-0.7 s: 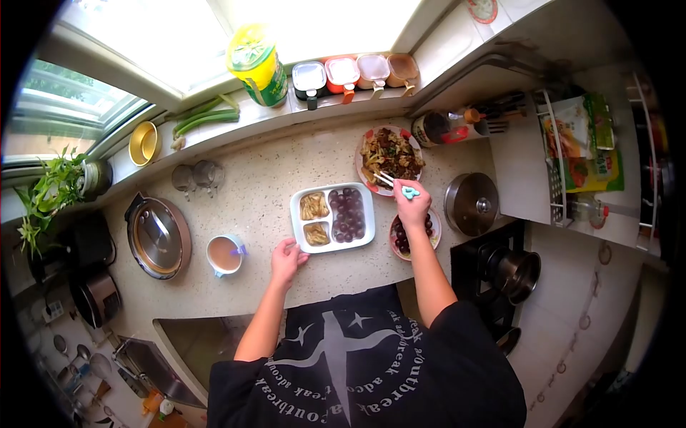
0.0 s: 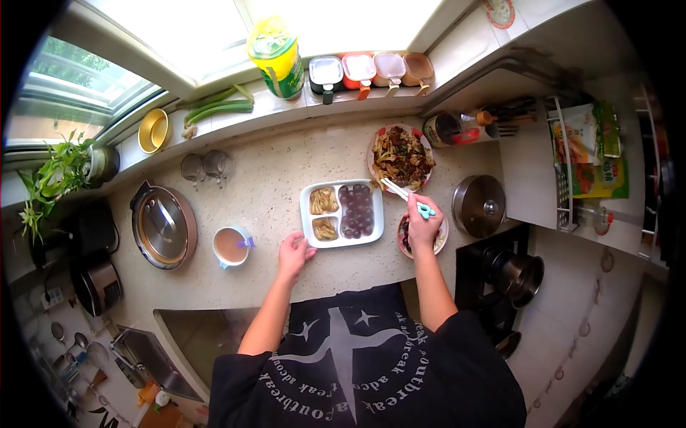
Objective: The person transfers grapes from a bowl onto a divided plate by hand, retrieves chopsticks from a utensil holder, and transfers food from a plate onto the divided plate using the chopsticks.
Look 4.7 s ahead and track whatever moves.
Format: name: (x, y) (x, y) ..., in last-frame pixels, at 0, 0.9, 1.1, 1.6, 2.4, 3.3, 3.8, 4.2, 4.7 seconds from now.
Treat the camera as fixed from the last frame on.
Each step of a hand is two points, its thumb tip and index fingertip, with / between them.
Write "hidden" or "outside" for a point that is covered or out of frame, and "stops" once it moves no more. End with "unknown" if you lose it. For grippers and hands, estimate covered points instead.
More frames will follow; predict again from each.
white training chopsticks with teal top: (407, 198) (362, 216) (385, 212) (386, 205) (351, 236) (346, 246) (344, 248) (340, 245) (397, 207)
piece of stir-fried food: (381, 182) (331, 203) hidden hidden hidden hidden hidden hidden hidden
right hand: (410, 197)/(409, 198) (364, 218)/(366, 214) (386, 212)/(389, 210) (388, 205)/(390, 204) (353, 240)/(356, 236) (347, 250)/(349, 247) (342, 251)/(345, 247) (338, 247)/(342, 244) (404, 208)/(402, 207)

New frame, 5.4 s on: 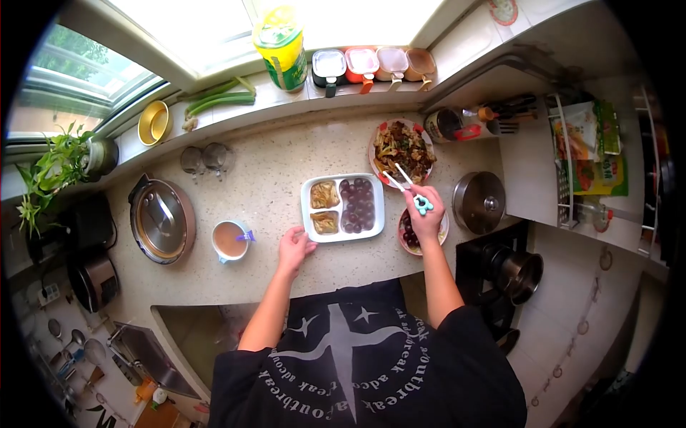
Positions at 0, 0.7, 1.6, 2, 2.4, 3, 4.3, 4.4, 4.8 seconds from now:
white divided plate: (342, 208) (335, 216) (334, 218) (324, 221) (318, 230) (317, 257) (291, 299) (287, 314) (256, 359)
white training chopsticks with teal top: (407, 187) (391, 223) (345, 227) (328, 233) (320, 246) (322, 267) (304, 298) (301, 308) (278, 345)
left hand: (306, 233)/(306, 228) (306, 239)/(302, 235) (310, 256)/(311, 234) (302, 261)/(302, 237) (297, 270)/(296, 242) (286, 288)/(289, 258) (279, 331)/(275, 296) (282, 343)/(276, 310) (275, 378)/(263, 351)
right hand: (407, 193)/(412, 188) (400, 228)/(400, 219) (357, 245)/(360, 237) (351, 257)/(342, 249) (347, 272)/(343, 262) (365, 219)/(365, 195) (374, 244)/(375, 241) (369, 254)/(370, 249) (350, 287)/(351, 266)

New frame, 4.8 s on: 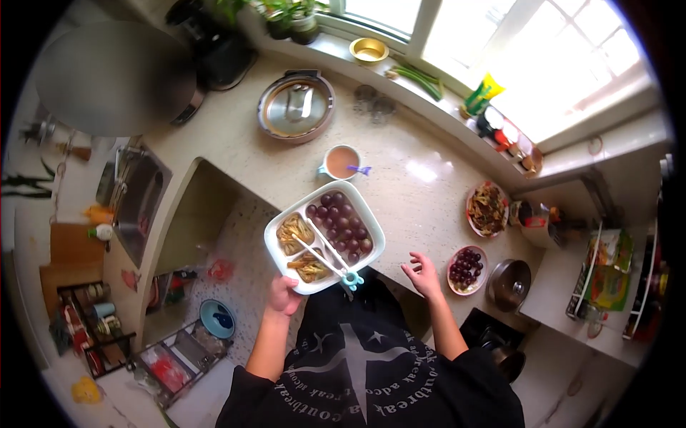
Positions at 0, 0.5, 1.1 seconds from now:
white divided plate: (325, 236) (209, 259) (149, 303)
white training chopsticks with teal top: (329, 255) (216, 272) (155, 307)
left hand: (295, 281)/(302, 253) (202, 303)/(203, 278) (159, 334)/(156, 321)
right hand: (402, 267)/(411, 253) (304, 258)/(309, 248) (173, 264)/(172, 255)

